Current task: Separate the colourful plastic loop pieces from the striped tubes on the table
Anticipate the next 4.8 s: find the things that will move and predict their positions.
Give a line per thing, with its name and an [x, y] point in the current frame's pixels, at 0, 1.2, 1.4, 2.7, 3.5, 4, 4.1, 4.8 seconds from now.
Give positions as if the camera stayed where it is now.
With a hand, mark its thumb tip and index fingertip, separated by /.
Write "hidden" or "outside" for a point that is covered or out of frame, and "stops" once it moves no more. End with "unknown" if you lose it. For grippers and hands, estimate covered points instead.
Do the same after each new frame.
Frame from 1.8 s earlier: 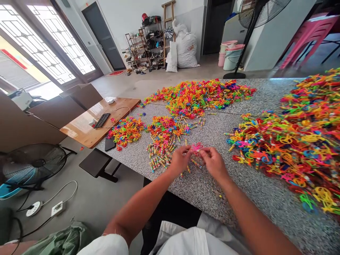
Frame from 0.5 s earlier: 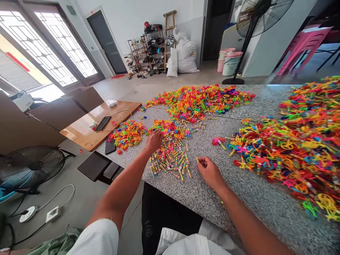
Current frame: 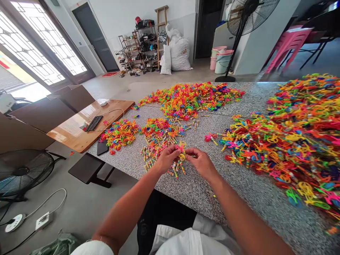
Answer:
yellow and pink plastic loop piece: [181, 149] [185, 157] [184, 158] hidden hidden hidden hidden hidden
striped tube: [188, 154] [193, 159] [192, 160] hidden hidden hidden hidden hidden
pink, red and yellow plastic loop piece: hidden hidden hidden hidden [184, 152] [187, 157] [187, 158] [189, 163]
striped tube: hidden hidden hidden [183, 155] [195, 153] [193, 155] [193, 156] [196, 163]
left hand: [182, 150]/[181, 154] [187, 156]/[185, 158] [187, 157]/[185, 159] [164, 147]/[164, 146] [185, 152]/[183, 147] [189, 154]/[187, 148] [190, 155]/[187, 149] [189, 158]/[187, 153]
right hand: [184, 156]/[184, 153] [193, 159]/[194, 158] [194, 160]/[194, 159] [184, 158]/[184, 159] [190, 155]/[190, 152] [194, 156]/[192, 153] [194, 157]/[193, 155] [192, 163]/[191, 162]

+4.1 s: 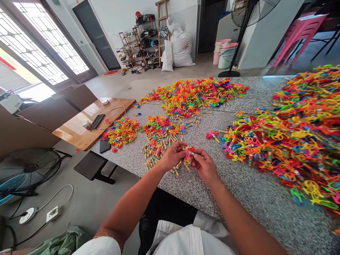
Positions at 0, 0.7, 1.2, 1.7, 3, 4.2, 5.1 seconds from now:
striped tube: [194, 154] [197, 161] hidden hidden hidden hidden hidden
yellow and pink plastic loop piece: hidden hidden hidden [166, 144] [187, 152] [188, 153] hidden
striped tube: hidden hidden [186, 163] [185, 152] [196, 152] [197, 159] hidden
left hand: [190, 152]/[187, 147] [190, 156]/[188, 150] [160, 154]/[157, 152] [168, 145]/[167, 146] [188, 150]/[186, 154] [187, 153]/[183, 158] [159, 140]/[158, 138]
right hand: [194, 154]/[193, 153] [193, 161]/[192, 159] [188, 164]/[189, 163] [185, 156]/[186, 155] [191, 155]/[193, 147] [195, 160]/[190, 156] [256, 137]/[245, 134]

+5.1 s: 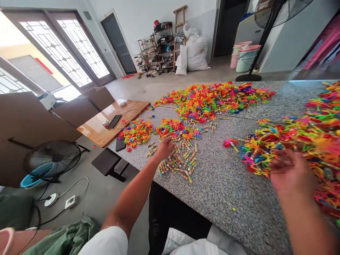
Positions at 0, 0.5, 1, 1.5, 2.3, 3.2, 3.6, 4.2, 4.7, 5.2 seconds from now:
pink, orange and blue plastic loop piece: hidden hidden hidden [186, 150] [207, 167] [208, 172] [209, 172] [204, 175] [191, 161] [137, 164]
striped tube: hidden hidden [196, 168] [199, 158] [216, 167] [216, 172] [217, 173] [211, 176] [197, 164] [144, 164]
left hand: [173, 144]/[172, 142] [166, 143]/[164, 144] [170, 143]/[166, 144] [186, 152]/[187, 148] [206, 169]/[202, 167] [209, 171]/[206, 174] [212, 173]/[207, 173] [204, 173]/[203, 176] [190, 162]/[190, 161] [138, 160]/[142, 161]
right hand: [287, 150]/[272, 146] [195, 170]/[191, 168] [196, 170]/[195, 171] [200, 161]/[201, 160] [216, 167]/[214, 166] [220, 170]/[220, 173] [219, 170]/[220, 174] [213, 174]/[213, 179] [199, 164]/[200, 169] [153, 141]/[152, 141]

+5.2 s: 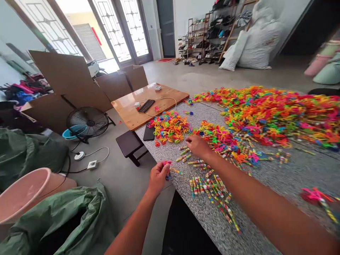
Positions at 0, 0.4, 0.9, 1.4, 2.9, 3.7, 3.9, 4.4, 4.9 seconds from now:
pink, orange and blue plastic loop piece: [167, 167] [155, 167] [152, 157] [163, 149] [289, 235] [281, 236] [280, 235] [279, 235] [278, 239]
striped tube: [175, 171] [161, 171] [158, 161] [169, 154] hidden hidden hidden hidden hidden
small dark blue plastic ring: [191, 113] [191, 113] [191, 113] hidden [292, 227] [284, 229] [284, 231] [283, 233] [280, 235]
left hand: [170, 164]/[172, 165] [157, 163]/[158, 163] [155, 155]/[156, 155] [163, 150]/[164, 149] [304, 240]/[273, 222] [299, 241]/[270, 222] [304, 246]/[273, 228] [299, 241]/[272, 226] [299, 240]/[273, 235]
right hand: [188, 143]/[186, 143] [160, 145]/[159, 141] [163, 149]/[162, 145] unknown

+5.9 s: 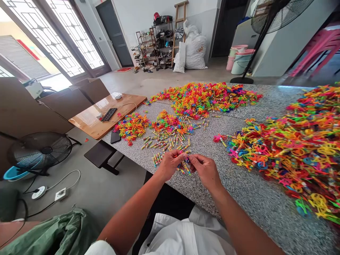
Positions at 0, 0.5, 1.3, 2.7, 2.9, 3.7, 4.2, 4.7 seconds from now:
pink, orange and blue plastic loop piece: [184, 159] [184, 157] [186, 157] [189, 174] [190, 176] [186, 175] [186, 175] [186, 170]
small dark blue plastic ring: [187, 160] [188, 160] hidden [198, 173] [199, 175] [194, 173] [194, 172] [193, 168]
left hand: [188, 154]/[185, 159] [189, 155]/[186, 159] [191, 155]/[189, 159] [198, 181]/[199, 169] [198, 182]/[200, 172] [191, 179]/[194, 169] [191, 178]/[194, 169] [191, 173]/[192, 165]
right hand: [190, 156]/[186, 159] [190, 157]/[186, 161] [191, 162]/[187, 154] [201, 175]/[201, 172] [202, 176]/[203, 174] [197, 176]/[195, 172] [197, 173]/[194, 171] [198, 172]/[194, 166]

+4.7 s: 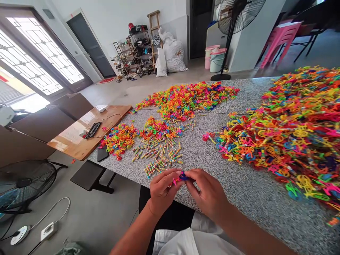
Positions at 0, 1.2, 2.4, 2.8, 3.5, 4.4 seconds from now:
orange and yellow plastic loop piece: hidden hidden hidden [171, 134] [182, 156] [185, 163]
striped tube: hidden hidden hidden [180, 142] [190, 155] [193, 162]
left hand: [183, 182]/[182, 174] [187, 181]/[185, 173] [161, 142]/[161, 140] [170, 137]/[170, 137] [182, 158]/[181, 156] [185, 163]/[184, 162]
right hand: [189, 180]/[183, 175] [191, 182]/[187, 171] [214, 140]/[212, 141] [181, 144]/[182, 146] [191, 156]/[191, 158] [193, 162]/[192, 160]

